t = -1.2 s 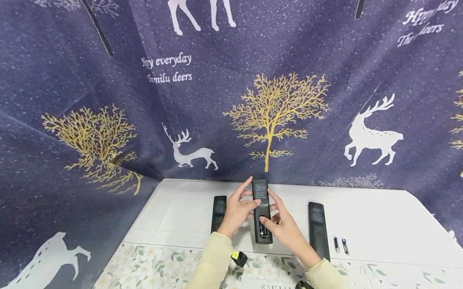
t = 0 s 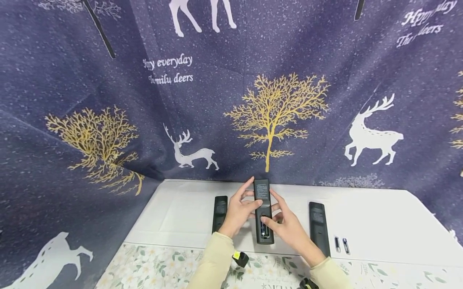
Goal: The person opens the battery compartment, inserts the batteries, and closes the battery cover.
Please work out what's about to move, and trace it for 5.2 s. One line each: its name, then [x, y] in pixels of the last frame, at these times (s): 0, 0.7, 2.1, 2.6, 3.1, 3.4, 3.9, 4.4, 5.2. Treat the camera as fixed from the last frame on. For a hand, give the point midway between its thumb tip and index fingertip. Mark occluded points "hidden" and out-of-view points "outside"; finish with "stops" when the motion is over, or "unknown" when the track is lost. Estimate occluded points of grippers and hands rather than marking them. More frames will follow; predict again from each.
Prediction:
blue and silver battery: hidden [299, 241] [299, 241] [299, 241] [299, 241] [299, 240] [299, 240] [296, 238] [286, 226]
right hand: [265, 204] [274, 201] [294, 241] [296, 246] [297, 247] [298, 247] [298, 245] [295, 242] [285, 229]

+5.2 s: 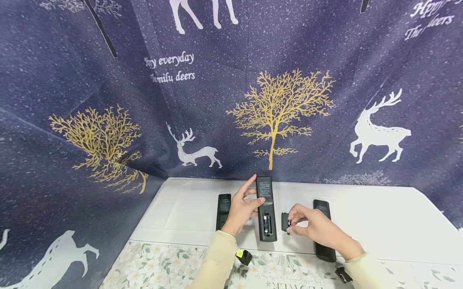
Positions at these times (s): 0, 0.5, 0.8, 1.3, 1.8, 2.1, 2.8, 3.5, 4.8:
blue and silver battery: [289, 225] [278, 221] [274, 220] [272, 223] [270, 231] [269, 230] [269, 224] stops
right hand: [289, 227] [278, 222] [274, 224] [271, 226] [268, 235] [268, 238] [269, 220] [270, 214] [270, 212]

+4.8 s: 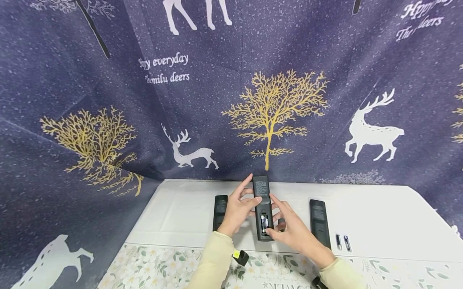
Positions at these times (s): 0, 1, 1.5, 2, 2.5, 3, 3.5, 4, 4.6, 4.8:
right hand: [267, 213] [274, 209] [279, 218] [280, 224] [281, 224] [279, 222] [280, 223] [281, 220] [276, 215] [275, 215]

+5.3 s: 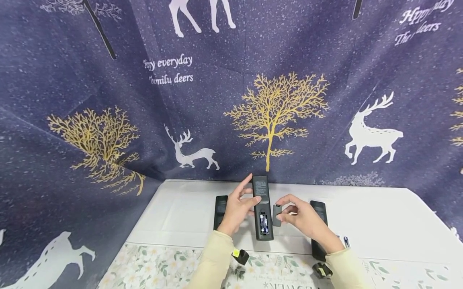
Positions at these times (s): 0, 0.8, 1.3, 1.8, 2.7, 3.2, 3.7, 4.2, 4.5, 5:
black remote control: [263, 208] [263, 208] [263, 208] [263, 208] [262, 207] [262, 207] [262, 207] [263, 209] [263, 212] [264, 218]
black battery cover: [277, 215] [267, 218] [265, 222] [265, 222] [264, 222] [264, 223] [264, 223] [265, 225] [265, 228] [266, 233]
left hand: [255, 186] [256, 186] [255, 186] [255, 186] [254, 186] [255, 185] [255, 185] [256, 188] [256, 191] [258, 199]
right hand: [277, 212] [267, 216] [264, 221] [262, 218] [266, 202] [266, 202] [265, 203] [266, 202] [268, 204] [267, 213]

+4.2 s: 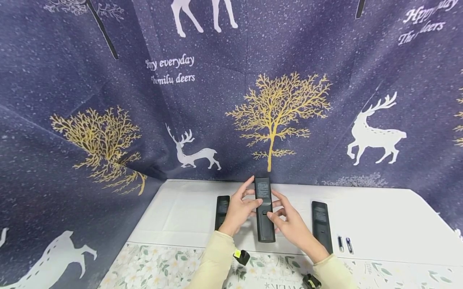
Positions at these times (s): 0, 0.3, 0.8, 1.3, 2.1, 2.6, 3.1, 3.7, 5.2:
black remote control: [265, 210] [265, 213] [266, 218] [266, 222] stops
black battery cover: [266, 226] [266, 228] [267, 234] [268, 237] stops
left hand: [257, 189] [258, 192] [259, 199] [259, 203] [261, 208] [261, 209] [261, 209] [261, 210] [262, 200]
right hand: [268, 202] [269, 205] [269, 213] [270, 218] [269, 221] [268, 223] [268, 223] [268, 223] [272, 219]

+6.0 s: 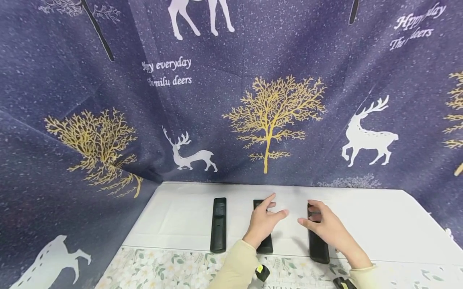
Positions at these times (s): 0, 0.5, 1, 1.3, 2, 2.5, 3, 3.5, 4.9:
black remote control: [318, 231] [318, 231] [318, 231] [318, 231] [317, 232] [315, 230] [311, 228] [310, 226] [307, 224]
left hand: [281, 202] [294, 205] [309, 209] [313, 213] [314, 217] [311, 214] [306, 208] [304, 205] [300, 204]
right hand: [303, 211] [322, 216] [327, 224] [326, 226] [320, 228] [316, 227] [313, 228] [311, 231] [310, 237]

